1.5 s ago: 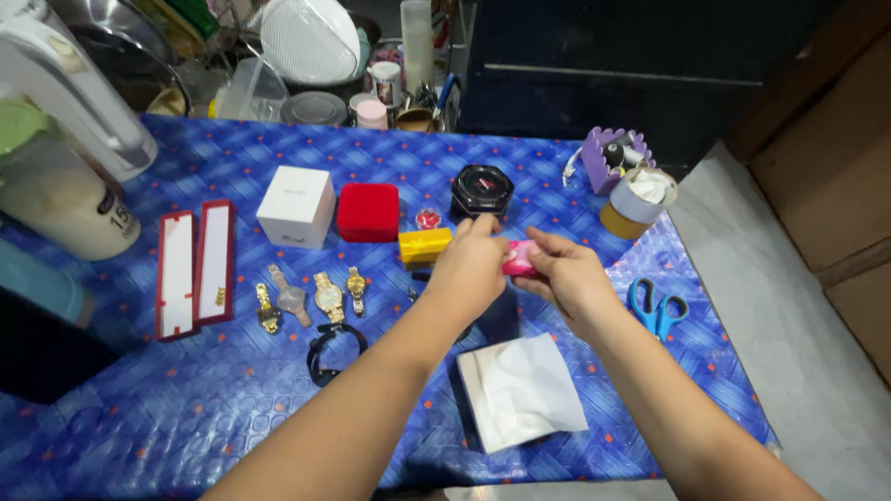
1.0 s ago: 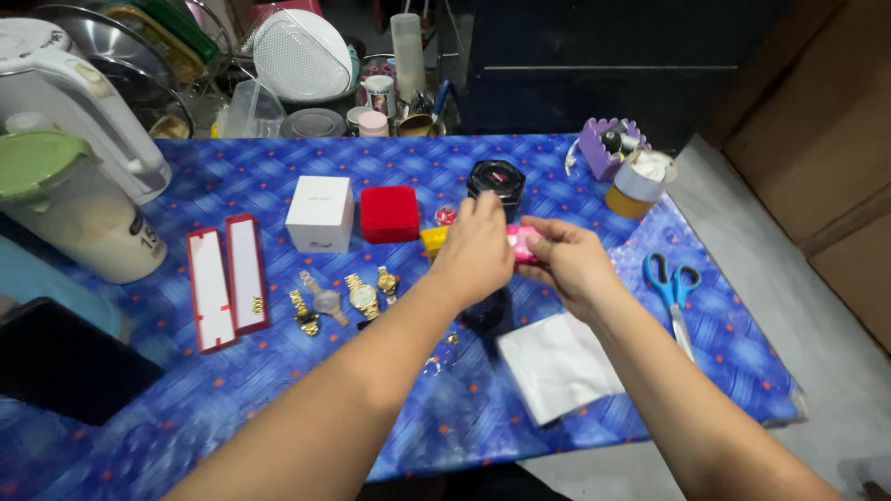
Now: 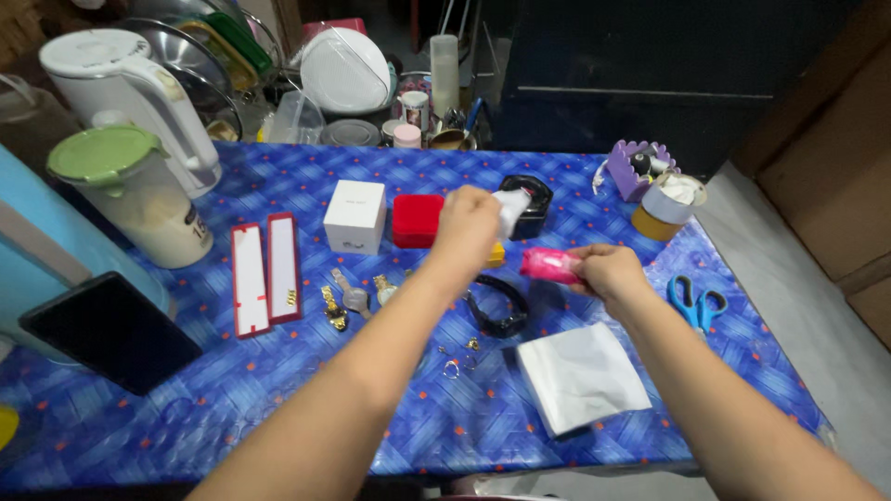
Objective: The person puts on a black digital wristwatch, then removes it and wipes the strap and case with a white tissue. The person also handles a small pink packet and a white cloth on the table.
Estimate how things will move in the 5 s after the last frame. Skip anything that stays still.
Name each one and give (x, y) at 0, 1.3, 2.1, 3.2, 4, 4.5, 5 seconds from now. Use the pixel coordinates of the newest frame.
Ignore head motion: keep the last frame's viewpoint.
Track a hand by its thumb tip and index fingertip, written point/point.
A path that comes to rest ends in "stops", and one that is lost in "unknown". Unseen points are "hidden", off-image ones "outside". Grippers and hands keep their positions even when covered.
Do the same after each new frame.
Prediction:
small pink packet: (551, 264) hidden (569, 281) stops
crumpled white wipe: (511, 210) (491, 244) (572, 251) (434, 210) (451, 254) (407, 246) (339, 234)
black digital wristwatch: (497, 306) (497, 306) (518, 307) (445, 242) (452, 267) (407, 257) (328, 239)
left hand: (487, 199)/(490, 203) (455, 203)/(467, 222) (522, 272)/(508, 271) (440, 260)/(438, 258) (451, 279)/(453, 270) (410, 266)/(411, 253) (329, 250)/(329, 235)
right hand: (574, 264)/(567, 256) (488, 237)/(492, 240) (594, 210)/(567, 232) (430, 188)/(427, 209) (455, 233)/(456, 243) (402, 233)/(410, 241) (340, 229)/(338, 208)

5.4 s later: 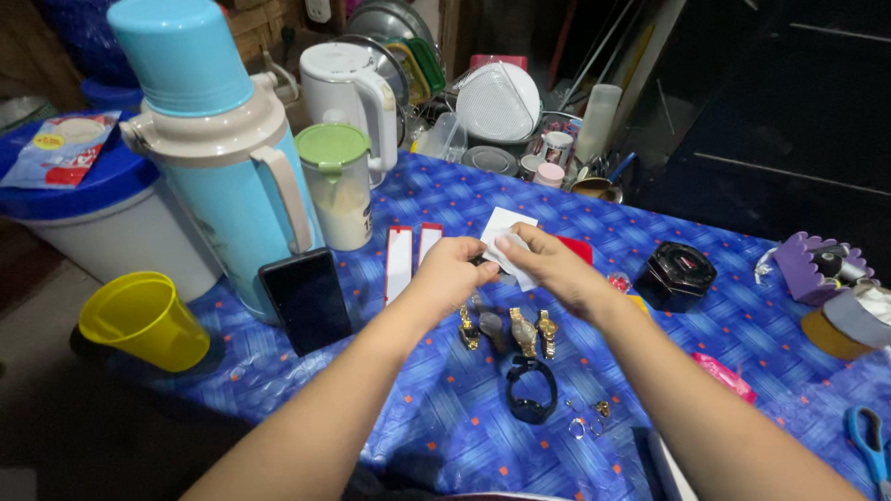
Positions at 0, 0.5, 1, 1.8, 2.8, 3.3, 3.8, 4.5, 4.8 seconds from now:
crumpled white wipe: (510, 257) (512, 240) (500, 244) (497, 238) (546, 228) (553, 252) (561, 295) (568, 246) (547, 278)
black digital wristwatch: (486, 263) (496, 276) (489, 277) (490, 278) (535, 272) (529, 238) (491, 251) (515, 263) (517, 261)
left hand: (497, 268)/(502, 259) (506, 272)/(513, 271) (509, 270)/(521, 264) (497, 266)/(514, 250) (541, 240)/(540, 260) (518, 196)/(523, 229) (466, 192)/(481, 227) (504, 212)/(507, 244) (519, 212)/(525, 244)
right hand: (510, 243)/(500, 248) (512, 223)/(503, 250) (502, 248)/(492, 232) (498, 240)/(489, 232) (553, 221)/(550, 225) (553, 224)/(540, 244) (555, 267)/(529, 276) (594, 233)/(574, 246) (535, 269)/(542, 286)

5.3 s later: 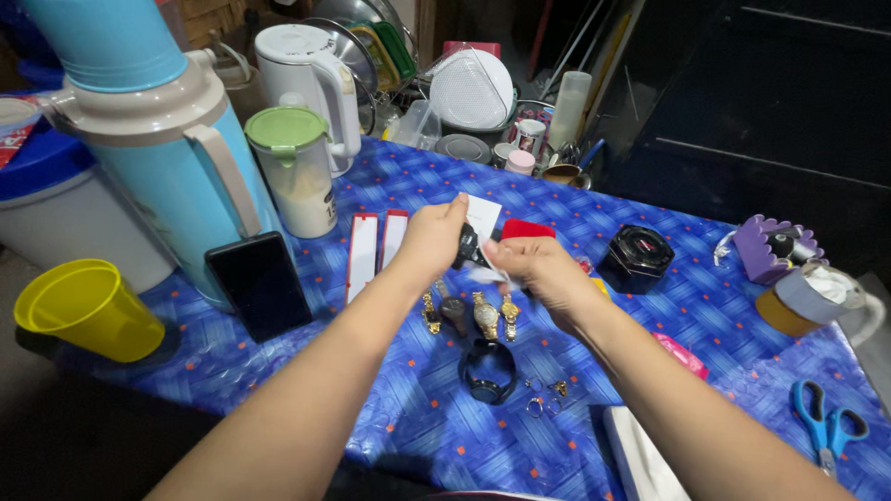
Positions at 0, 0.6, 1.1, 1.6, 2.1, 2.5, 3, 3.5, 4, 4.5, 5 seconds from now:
crumpled white wipe: (489, 267) (513, 281) (539, 291) (560, 247) (508, 253) (508, 247) (513, 248) (530, 247) (531, 254) (514, 256) (518, 250)
black digital wristwatch: (468, 249) (462, 253) (440, 255) (437, 228) (479, 266) (477, 251) (489, 254) (502, 249) (506, 273) (486, 265) (497, 279)
left hand: (463, 199)/(467, 232) (448, 203)/(456, 238) (414, 212)/(423, 247) (411, 190)/(421, 216) (488, 263)/(482, 247) (486, 253)/(480, 245) (497, 250)/(490, 242) (513, 250)/(504, 244) (508, 271)/(503, 257) (487, 263)/(484, 253) (494, 283)/(486, 276)
right hand: (484, 246)/(492, 274) (516, 271)/(509, 294) (542, 285)/(539, 303) (582, 237)/(531, 223) (516, 239)/(504, 241) (504, 240)/(491, 237) (525, 221)/(496, 238) (536, 242)/(526, 260) (532, 218)/(526, 243) (521, 251)/(516, 259) (529, 224)/(526, 238)

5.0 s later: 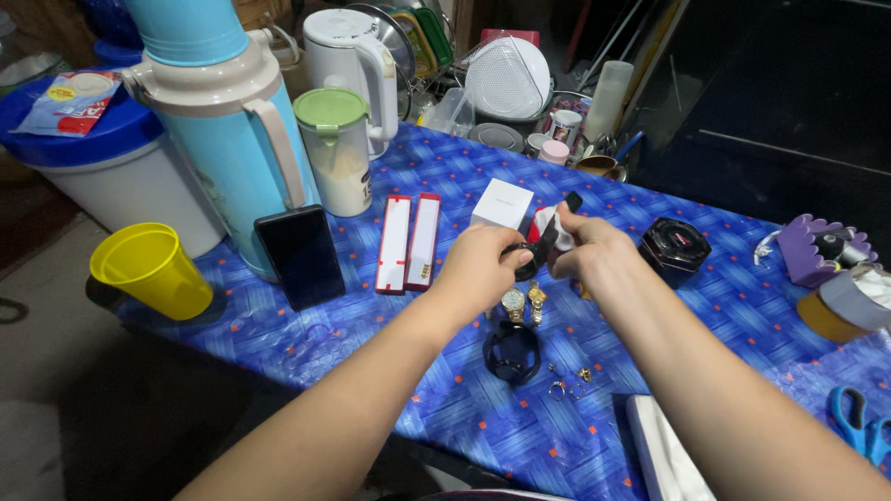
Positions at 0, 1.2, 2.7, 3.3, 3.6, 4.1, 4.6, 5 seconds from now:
crumpled white wipe: (553, 230) (531, 228) (530, 230) (569, 240) (573, 221) (548, 210) (652, 233) (542, 253)
black digital wristwatch: (530, 255) (529, 256) (508, 210) (560, 209) (547, 204) (569, 176) (543, 239) (529, 215)
left hand: (529, 255)/(521, 249) (529, 247)/(524, 237) (495, 189)/(516, 197) (541, 193)/(543, 183) (547, 204)/(547, 184) (528, 171)/(554, 190) (523, 192)/(555, 214) (513, 194)/(542, 225)
right hand: (566, 204)/(562, 218) (540, 202)/(521, 214) (536, 258)/(535, 228) (581, 190)/(542, 205) (567, 208)/(559, 208) (551, 240)/(542, 236) (665, 241)/(661, 231) (548, 271)/(555, 281)

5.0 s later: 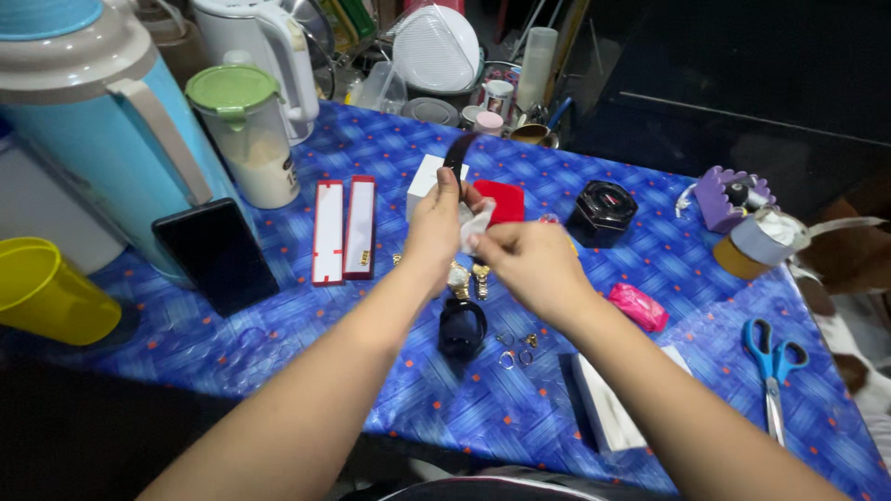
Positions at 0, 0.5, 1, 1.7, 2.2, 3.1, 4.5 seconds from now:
crumpled white wipe: (475, 225) (455, 257) (447, 237) (457, 247) (447, 248) (422, 240) (402, 209)
black digital wristwatch: (459, 188) (427, 218) (421, 194) (432, 206) (425, 200) (396, 180) (394, 159)
left hand: (440, 168)/(474, 197) (378, 173)/(422, 192) (371, 141)/(419, 167) (381, 152)/(427, 179) (391, 145)/(431, 179) (366, 126)/(409, 163) (369, 102)/(402, 143)
right hand: (482, 242)/(490, 251) (453, 243)/(447, 244) (446, 230)/(441, 230) (450, 241)/(437, 236) (441, 235)/(439, 245) (423, 216)/(413, 224) (397, 201)/(386, 194)

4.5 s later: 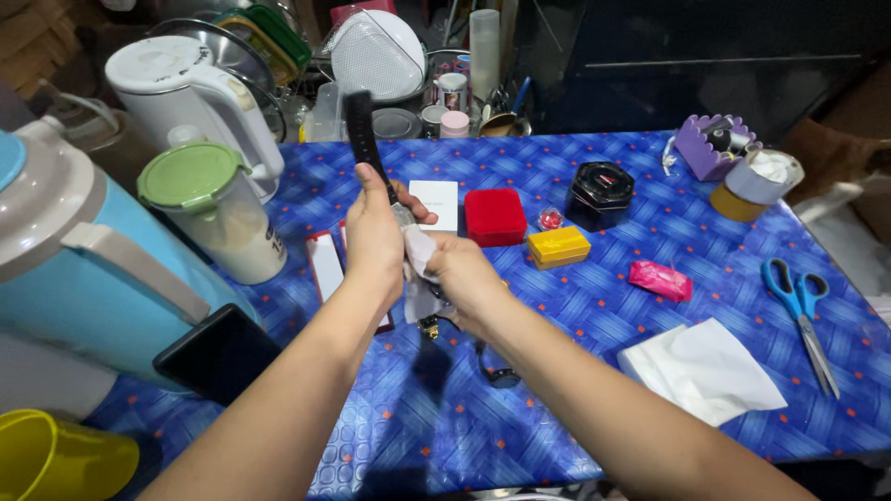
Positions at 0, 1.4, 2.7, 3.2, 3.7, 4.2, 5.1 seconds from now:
crumpled white wipe: (420, 267) (438, 291) (462, 280) (525, 241) (513, 194) (512, 212) (507, 261)
black digital wristwatch: (398, 217) (411, 234) (406, 196) (444, 201) (501, 248) (506, 289) (505, 291)
left hand: (355, 165)/(401, 197) (378, 182)/(416, 202) (356, 149)/(394, 159) (428, 161)/(456, 190) (493, 198)/(515, 216) (499, 228)/(523, 263) (463, 248)/(519, 280)
right hand: (413, 260)/(399, 257) (449, 266)/(444, 274) (458, 283)/(442, 278) (533, 233)/(526, 220) (495, 192)/(492, 203) (516, 161)/(505, 183) (504, 274)/(503, 263)

